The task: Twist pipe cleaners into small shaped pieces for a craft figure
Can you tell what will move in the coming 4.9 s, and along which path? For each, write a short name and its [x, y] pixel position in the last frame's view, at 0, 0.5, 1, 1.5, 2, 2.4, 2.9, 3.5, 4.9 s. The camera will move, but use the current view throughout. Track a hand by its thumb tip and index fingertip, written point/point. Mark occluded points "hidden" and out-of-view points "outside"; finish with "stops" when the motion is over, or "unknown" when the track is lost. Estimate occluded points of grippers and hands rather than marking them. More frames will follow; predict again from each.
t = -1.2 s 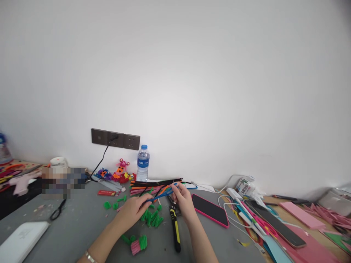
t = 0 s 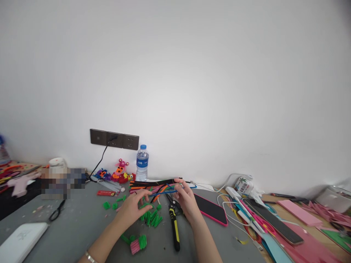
blue pipe cleaner: [165, 192] [158, 194] [157, 195] [157, 193] [160, 192] [162, 189] [157, 194] stops
left hand: [150, 204]/[152, 196] [147, 196]/[146, 198] [149, 198]/[147, 202] [146, 190]/[146, 190] [150, 194]/[148, 197] [151, 196]/[149, 198] [152, 199]/[152, 197] [151, 198]/[152, 200] [152, 194]/[148, 196]
right hand: [177, 184]/[175, 180] [172, 185]/[171, 183] [165, 185]/[158, 191] [160, 190]/[159, 197] [163, 186]/[164, 193] [167, 184]/[168, 193] [161, 188]/[160, 195] [160, 189]/[159, 195] [155, 193]/[157, 195]

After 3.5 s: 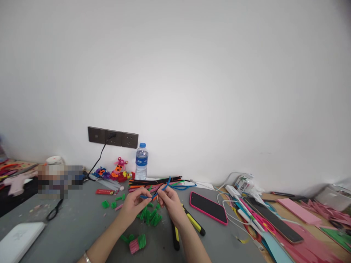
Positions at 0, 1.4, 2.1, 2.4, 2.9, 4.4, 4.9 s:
left hand: [151, 197]/[151, 199] [151, 194]/[147, 195] [155, 204]/[149, 207] [152, 196]/[151, 191] [146, 192]/[146, 191] [145, 192]/[146, 192] [147, 196]/[148, 194]
right hand: [159, 188]/[159, 194] [154, 192]/[157, 194] [156, 191]/[158, 193] [164, 185]/[164, 188] [159, 187]/[159, 189] [156, 192]/[158, 192] [155, 193]/[157, 193]

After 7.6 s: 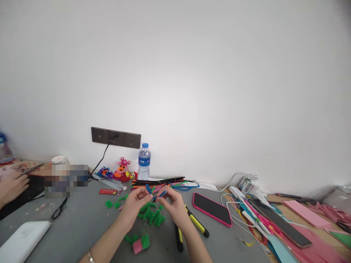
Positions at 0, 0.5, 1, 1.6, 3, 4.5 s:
blue pipe cleaner: [150, 191] [155, 196] [157, 199] [158, 198] [153, 193] [149, 190]
left hand: [153, 193]/[148, 196] [159, 203]/[153, 204] [161, 208]/[155, 210] [160, 202]/[155, 206] [152, 192]/[151, 191] [152, 193]/[151, 191]

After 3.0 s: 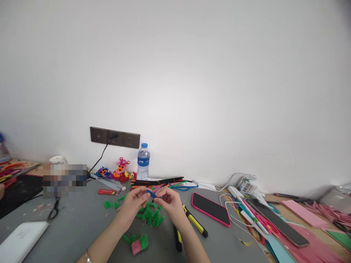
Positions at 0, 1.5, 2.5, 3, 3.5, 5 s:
blue pipe cleaner: [152, 194] [148, 191] [147, 191] [151, 196] [152, 196] [146, 189]
left hand: [151, 192]/[150, 191] [151, 193]/[150, 191] [151, 194]/[147, 195] [157, 200]/[150, 204] [156, 200]/[156, 192] [150, 192]/[147, 187]
right hand: [154, 200]/[158, 198] [153, 197]/[155, 202] [155, 198]/[153, 201] [155, 201]/[156, 203] [155, 201]/[157, 202] [152, 198]/[148, 193]

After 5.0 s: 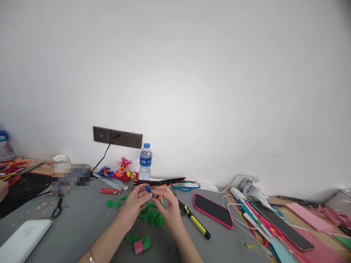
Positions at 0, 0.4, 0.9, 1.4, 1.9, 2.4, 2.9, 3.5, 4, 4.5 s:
blue pipe cleaner: [148, 189] [150, 193] [148, 196] [152, 197] [152, 198] [152, 197] [153, 198] [154, 200] stops
left hand: [153, 192]/[149, 186] [154, 197]/[150, 196] [153, 198]/[151, 197] [154, 197]/[149, 200] [154, 197]/[150, 198] [155, 197]/[150, 202] [155, 197]/[152, 205] [154, 197]/[150, 209] [154, 201]/[152, 211] [158, 200]/[155, 210]
right hand: [154, 198]/[151, 193] [152, 200]/[152, 200] [153, 200]/[151, 200] [154, 198]/[152, 199] [155, 199]/[152, 199] [155, 198]/[152, 198] [155, 199]/[154, 200] [157, 198]/[156, 199] [158, 197]/[157, 199] [162, 194]/[159, 199]

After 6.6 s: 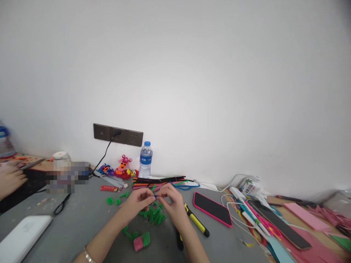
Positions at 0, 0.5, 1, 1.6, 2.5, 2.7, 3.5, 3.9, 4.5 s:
blue pipe cleaner: [155, 196] [149, 189] [150, 196] stops
left hand: [156, 195]/[153, 201] [149, 190]/[149, 187] [151, 196]/[149, 192] [152, 195]/[151, 193] [150, 194]/[149, 196] [150, 192]/[149, 192] [151, 191]/[152, 191] [151, 191]/[154, 191] [149, 188]/[153, 190]
right hand: [158, 195]/[155, 196] [189, 185]/[188, 179] [180, 195]/[175, 191] [184, 195]/[177, 190] [157, 194]/[155, 196] [156, 196]/[155, 198] [156, 198]/[154, 201] [156, 198]/[153, 201] [156, 196]/[153, 197]

